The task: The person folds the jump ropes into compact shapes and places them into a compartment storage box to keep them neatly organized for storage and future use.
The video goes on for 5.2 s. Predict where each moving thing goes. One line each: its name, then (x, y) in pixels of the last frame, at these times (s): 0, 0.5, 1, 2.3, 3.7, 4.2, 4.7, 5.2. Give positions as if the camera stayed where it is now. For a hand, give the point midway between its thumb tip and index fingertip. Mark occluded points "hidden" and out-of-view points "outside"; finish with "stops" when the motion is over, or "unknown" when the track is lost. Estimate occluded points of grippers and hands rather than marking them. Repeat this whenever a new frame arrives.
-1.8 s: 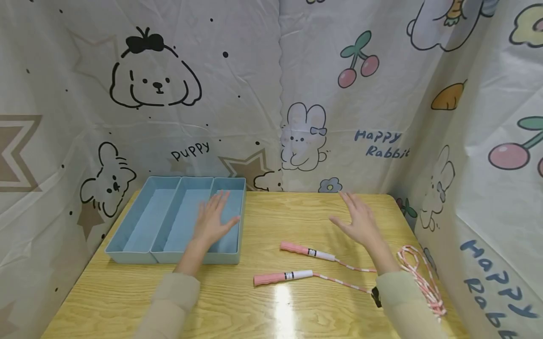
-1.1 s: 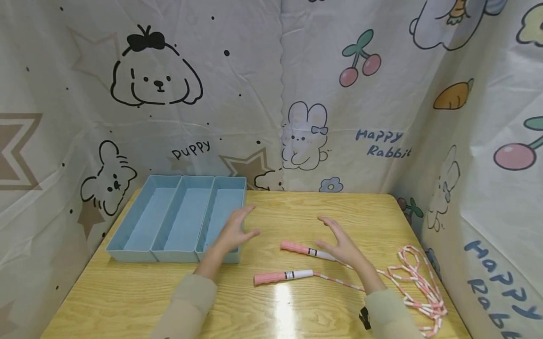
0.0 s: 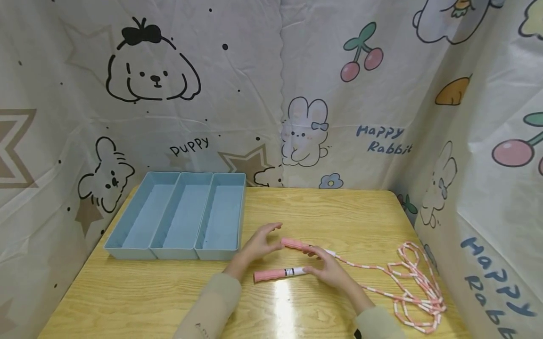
pink and white jump rope: (305, 248) (305, 248) (313, 248) (311, 243) stops
left hand: (282, 232) (286, 234) (290, 237) (290, 240) stops
right hand: (303, 256) (300, 262) (298, 266) (303, 262) (321, 242) (320, 238) stops

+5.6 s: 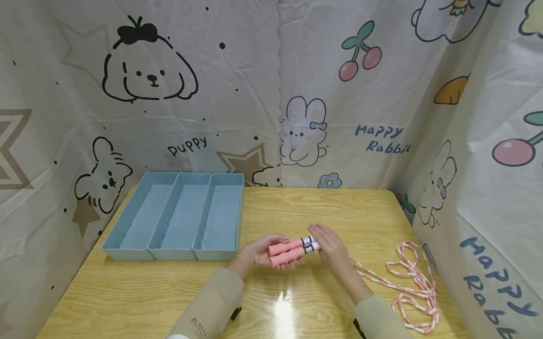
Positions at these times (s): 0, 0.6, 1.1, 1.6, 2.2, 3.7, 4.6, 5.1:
pink and white jump rope: (307, 245) (303, 248) (302, 248) (301, 248) (301, 246) (291, 224) (280, 211) (274, 208)
left hand: (295, 244) (297, 254) (295, 256) (293, 259) (292, 258) (287, 237) (278, 225) (274, 221)

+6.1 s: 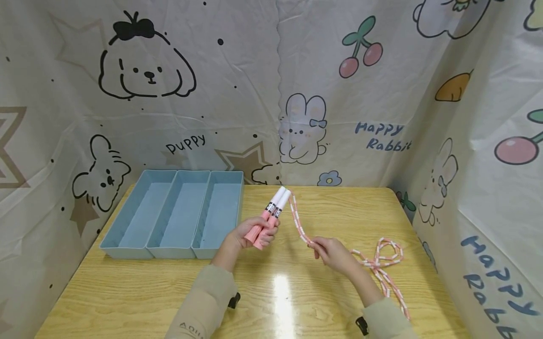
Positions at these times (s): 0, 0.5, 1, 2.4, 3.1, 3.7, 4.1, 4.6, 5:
pink and white jump rope: (274, 210) (279, 216) (282, 223) (288, 247) (291, 252) stops
left hand: (273, 224) (276, 230) (277, 237) (282, 256) (282, 261) (286, 257) stops
right hand: (308, 245) (306, 246) (306, 242) (293, 240) (288, 240) (286, 239) (284, 238) (286, 237) (289, 234)

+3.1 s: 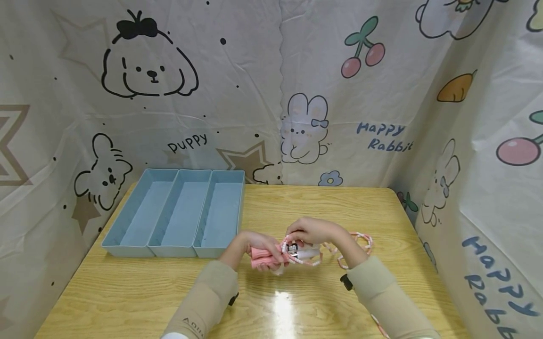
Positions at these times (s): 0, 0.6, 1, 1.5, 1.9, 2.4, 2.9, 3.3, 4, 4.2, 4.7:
pink and white jump rope: (292, 251) (293, 253) (293, 253) (293, 253) (291, 250) (292, 247) (289, 240) (286, 232) (280, 220) (278, 218) (275, 216)
left hand: (283, 261) (288, 256) (289, 258) (289, 257) (287, 254) (287, 252) (285, 246) (282, 238) (277, 228) (276, 226) (273, 223)
right hand: (289, 239) (287, 238) (285, 238) (288, 237) (290, 234) (297, 231) (298, 235) (299, 239) (295, 243) stops

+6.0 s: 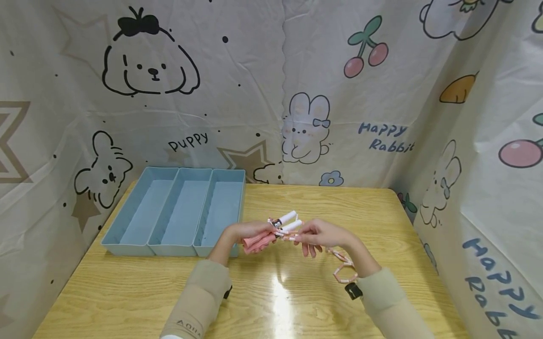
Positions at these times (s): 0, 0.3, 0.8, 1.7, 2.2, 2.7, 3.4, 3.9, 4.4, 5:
pink and white jump rope: (278, 229) (281, 237) (285, 247) (290, 252) (288, 248) (284, 228) (277, 218) (275, 214) (271, 210) (271, 213)
left hand: (274, 236) (276, 242) (281, 251) (285, 257) (283, 252) (278, 235) (274, 225) (274, 223) stops

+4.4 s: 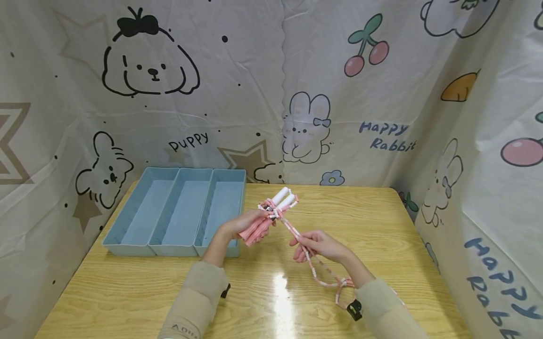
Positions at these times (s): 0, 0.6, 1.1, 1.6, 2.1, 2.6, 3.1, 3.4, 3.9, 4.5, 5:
pink and white jump rope: (271, 210) (271, 213) (275, 222) (279, 236) (283, 245) (288, 248) (289, 250) (290, 249) (288, 246) (280, 222) (275, 217)
left hand: (272, 219) (271, 220) (274, 230) (274, 242) (278, 249) (283, 254) (283, 256) (283, 256) (277, 261) (275, 239) (272, 233)
right hand: (293, 241) (295, 246) (294, 241) (294, 236) (297, 231) (294, 230) (294, 230) (296, 231) (292, 231) (291, 230) (287, 233)

